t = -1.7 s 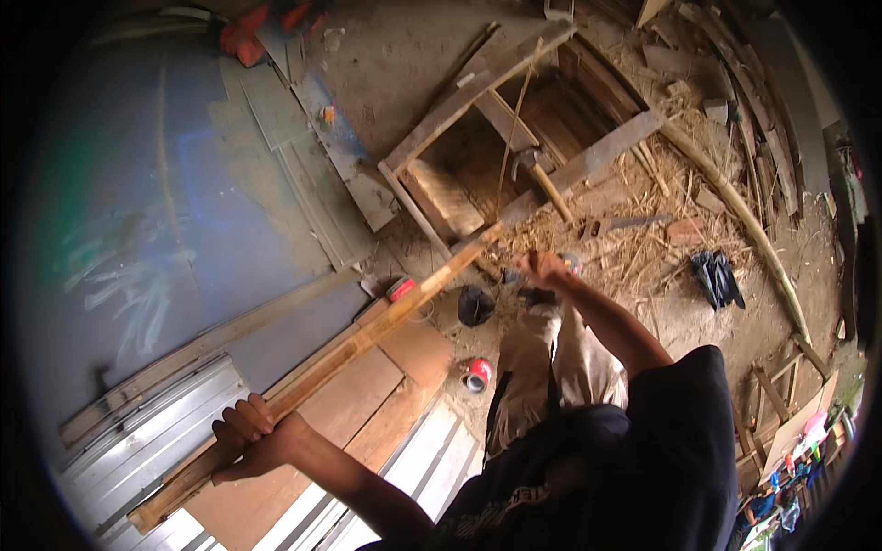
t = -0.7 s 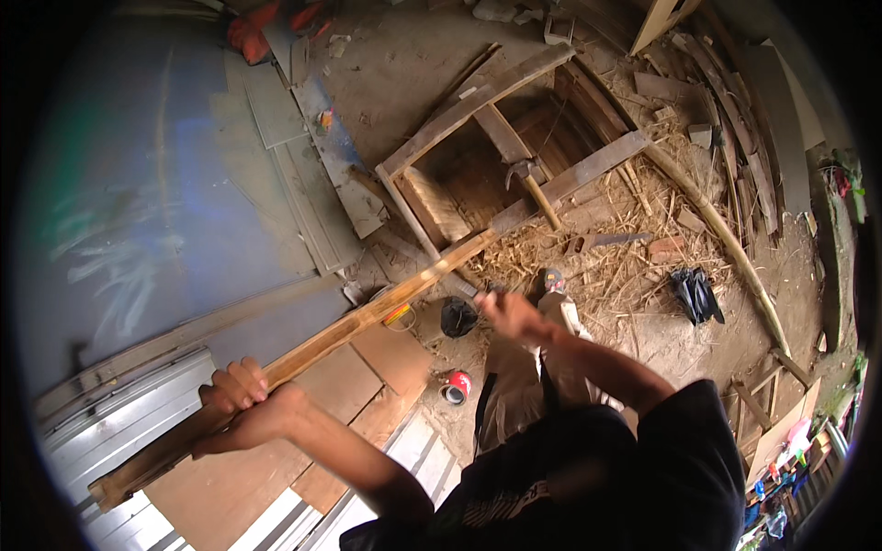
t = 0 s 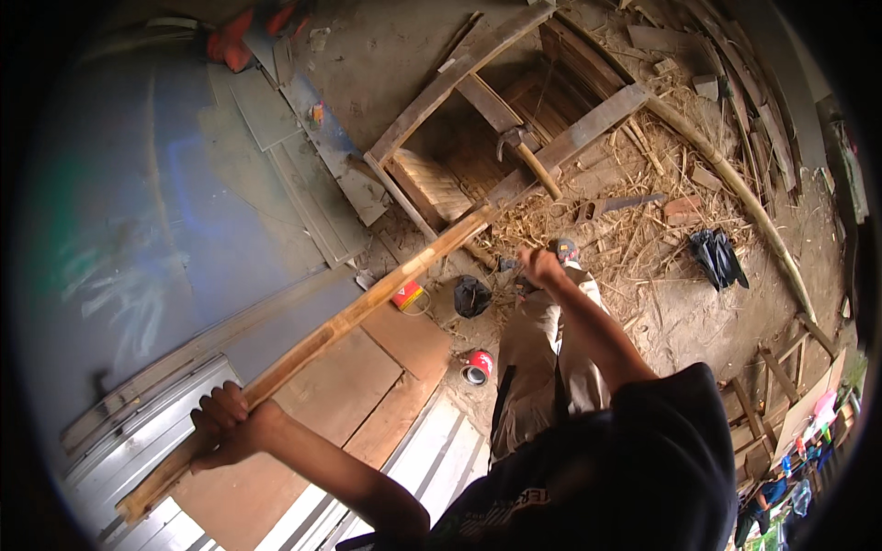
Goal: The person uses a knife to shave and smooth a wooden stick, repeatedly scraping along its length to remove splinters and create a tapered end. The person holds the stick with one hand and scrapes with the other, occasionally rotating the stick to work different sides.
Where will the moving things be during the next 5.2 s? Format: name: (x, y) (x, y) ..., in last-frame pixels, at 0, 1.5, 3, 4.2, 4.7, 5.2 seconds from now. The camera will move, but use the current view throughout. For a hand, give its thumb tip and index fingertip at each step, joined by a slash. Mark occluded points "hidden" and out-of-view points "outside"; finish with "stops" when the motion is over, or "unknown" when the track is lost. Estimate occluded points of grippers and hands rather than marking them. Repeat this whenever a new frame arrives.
long wooden stick: (331, 332) (451, 287) (318, 410) (328, 332) (329, 334) (328, 341)
large knife with wooden handle: (507, 252) (652, 236) (575, 255) (489, 259) (497, 260) (470, 298)
left hand: (187, 472)/(215, 427) (349, 383)/(353, 376) (274, 467)/(285, 438) (221, 460)/(241, 422) (224, 461)/(244, 423) unknown
right hand: (517, 249)/(531, 260) (620, 257)/(564, 210) (574, 270)/(568, 269) (494, 271)/(498, 279) (492, 275)/(497, 286) (489, 307)/(507, 320)

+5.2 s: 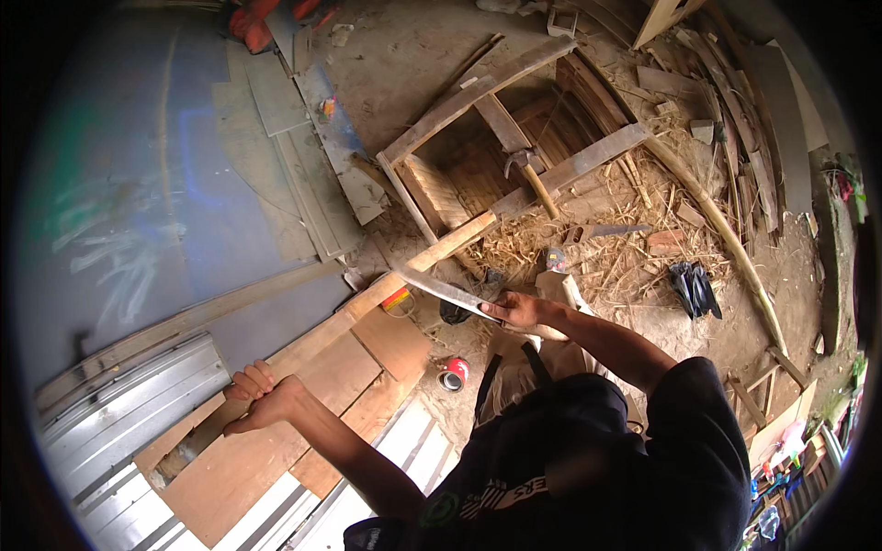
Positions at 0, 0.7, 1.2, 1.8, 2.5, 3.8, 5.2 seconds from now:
long wooden stick: (339, 322) (339, 330) (329, 332) (325, 328) (316, 340) (345, 283) (308, 274)
large knife with wooden handle: (466, 300) (463, 289) (482, 274) (476, 291) (460, 269) (508, 239) (467, 255)
right hand: (484, 310)/(498, 324) (464, 298)/(471, 306) (492, 287)/(493, 305) (494, 316)/(499, 312) (464, 285)/(450, 261) (520, 252)/(520, 249) (469, 262)/(476, 270)

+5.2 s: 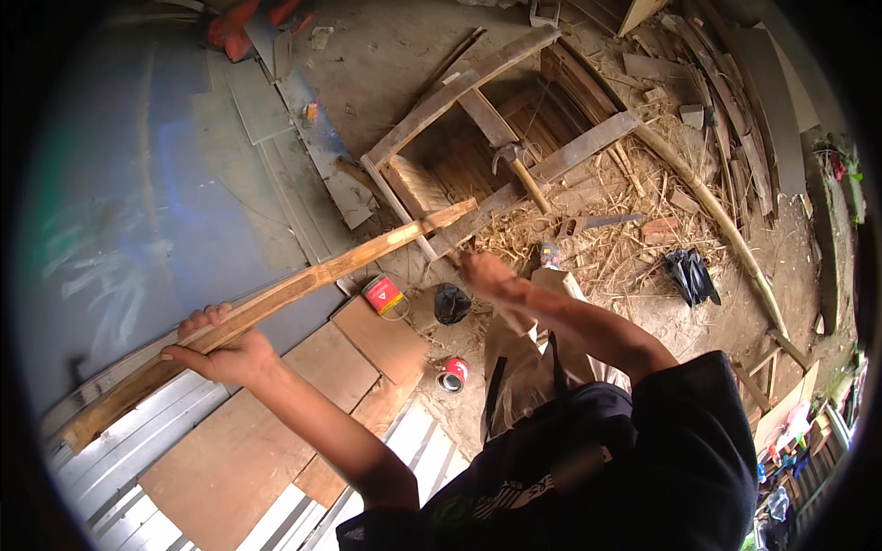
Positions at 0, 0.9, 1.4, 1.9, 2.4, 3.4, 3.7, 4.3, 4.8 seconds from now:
long wooden stick: (292, 289) (307, 281) (324, 272) (303, 312) (303, 307) (335, 306) (306, 364) (344, 422) (397, 331)
large knife with wooden handle: (458, 256) (486, 235) (480, 247) (426, 284) (496, 260) (497, 256) (498, 242) (473, 323) (432, 330)
left hand: (164, 359)/(199, 339) (157, 368)/(196, 340) (228, 318)/(267, 294) (171, 396)/(206, 371) (169, 394)/(204, 356) (166, 421)/(200, 376) (220, 452)/(239, 416) (280, 492)/(285, 480) (340, 418)/(326, 380)
right hand: (461, 264)/(468, 271) (489, 252)/(495, 247) (484, 268)/(493, 269) (451, 306)/(451, 294) (504, 275)/(501, 263) (511, 265)/(512, 259) (495, 254)/(502, 259) (467, 296)/(438, 290) (413, 365)/(425, 360)

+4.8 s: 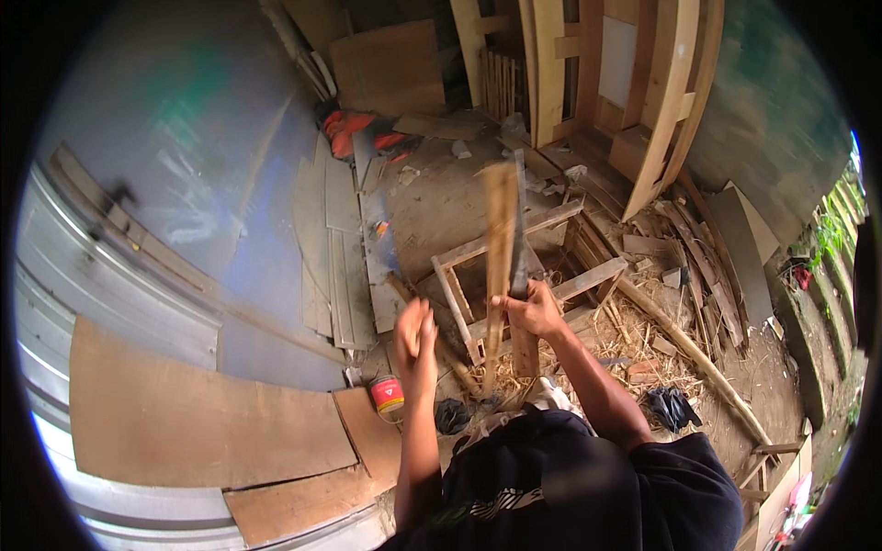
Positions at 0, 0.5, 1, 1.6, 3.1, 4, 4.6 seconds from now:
long wooden stick: (498, 269) (448, 290) (421, 226) (419, 236) (391, 307) (399, 303) (418, 255)
large knife with wooden handle: (520, 269) (535, 327) (544, 350) (550, 321) (532, 349) (530, 323) (553, 298)
left hand: (425, 325)/(418, 306) (350, 193)/(393, 216) (265, 127)/(332, 137) (253, 168)/(321, 178) (223, 132)/(216, 160) (227, 136)/(218, 155) (221, 179)/(278, 185)
right hand: (496, 301)/(501, 305) (523, 355)/(532, 351) (543, 395)/(552, 375) (542, 363)/(545, 364) (534, 361)/(539, 357) (532, 347)/(532, 351) (552, 324)/(554, 331)

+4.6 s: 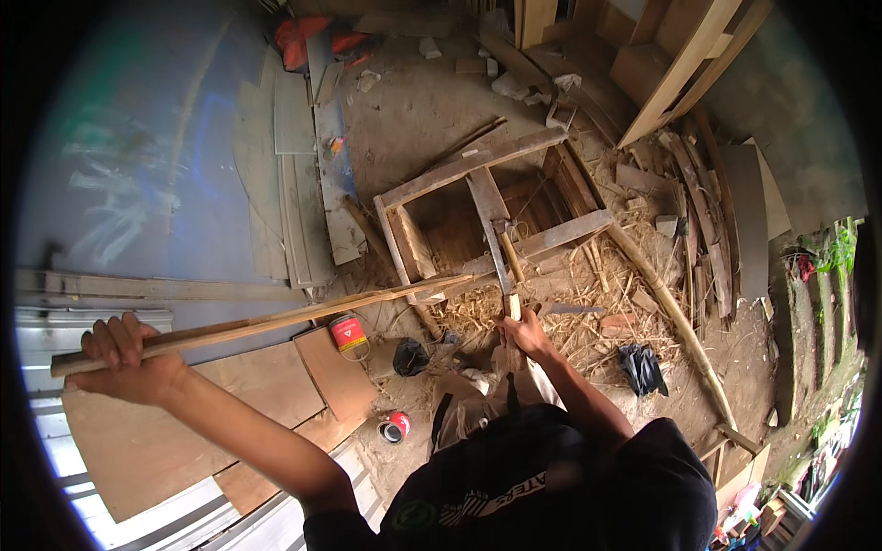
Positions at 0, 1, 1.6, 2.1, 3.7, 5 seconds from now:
long wooden stick: (283, 320) (233, 459) (238, 418) (243, 330) (307, 313) (306, 310)
large knife with wooden handle: (504, 280) hidden hidden (429, 67) (485, 282) (493, 287)
left hand: (69, 386)/(101, 354) (199, 435)/(152, 367) (186, 406)/(170, 240) (106, 181)/(170, 176) (68, 338)/(76, 311) (70, 334)/(76, 307)
right hand: (499, 317)/(501, 321) (84, 353)/(169, 260) unknown

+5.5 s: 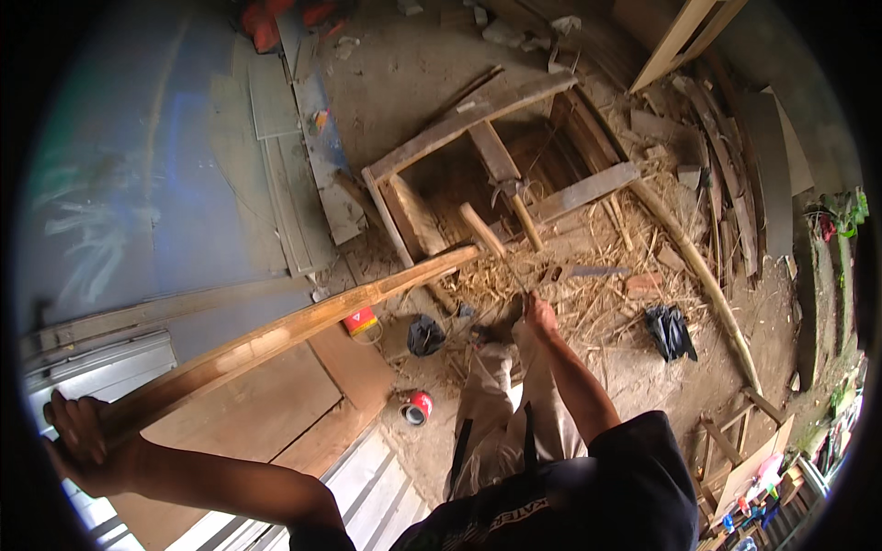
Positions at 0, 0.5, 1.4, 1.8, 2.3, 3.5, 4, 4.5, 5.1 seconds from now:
long wooden stick: (283, 333) (172, 392) hidden outside (165, 384) (196, 513) (240, 509) (251, 491) (243, 499)
large knife with wooden handle: (504, 256) (460, 220) hidden hidden (684, 468) (335, 380) (316, 399) (442, 335) (317, 390)
right hand: (525, 295)/(528, 298) (484, 289)/(479, 316) outside/(269, 524) unknown

